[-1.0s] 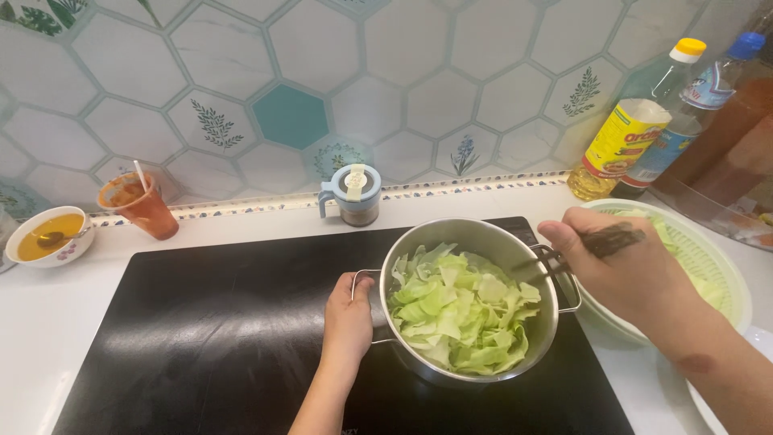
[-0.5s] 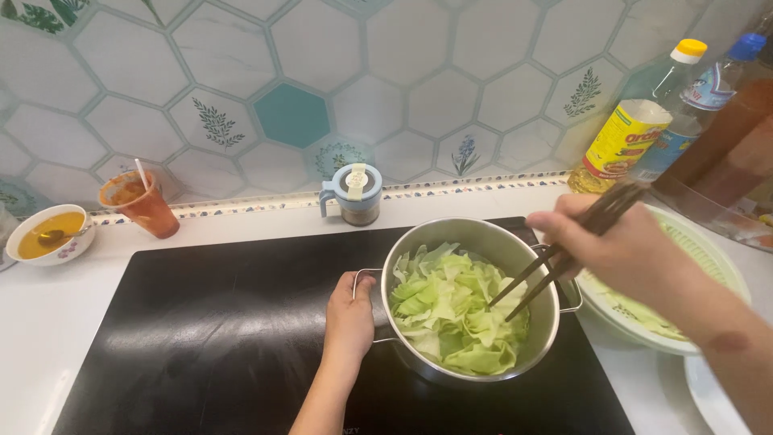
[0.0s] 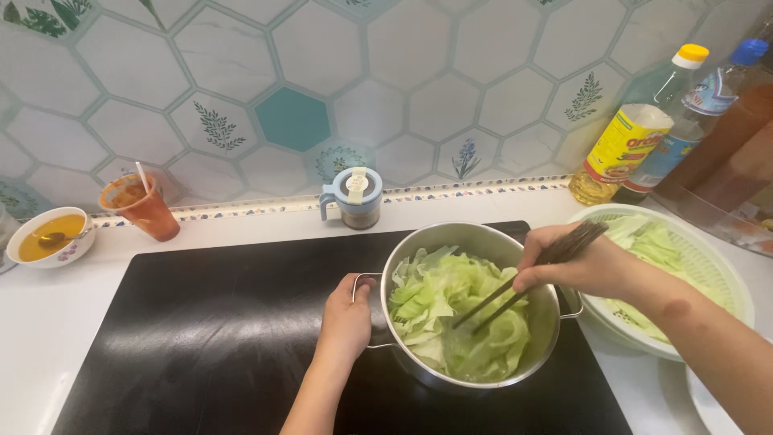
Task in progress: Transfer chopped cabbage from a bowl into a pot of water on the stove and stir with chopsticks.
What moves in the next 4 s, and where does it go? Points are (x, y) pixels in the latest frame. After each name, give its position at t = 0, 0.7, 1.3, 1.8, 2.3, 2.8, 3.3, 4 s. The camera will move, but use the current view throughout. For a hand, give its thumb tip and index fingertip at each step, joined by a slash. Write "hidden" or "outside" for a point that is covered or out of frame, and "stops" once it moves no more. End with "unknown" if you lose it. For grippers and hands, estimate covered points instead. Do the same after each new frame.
dark wooden chopsticks: (531, 275) (517, 284) (524, 311) (492, 332) (486, 291) (518, 245) (525, 255) (524, 331)
right hand: (520, 284)/(523, 275) (490, 287)/(498, 288) (504, 291)/(523, 308) (473, 325)/(496, 324) (474, 298)/(479, 292) (505, 238)/(508, 244) (502, 254)/(503, 257) (491, 323)/(514, 325)

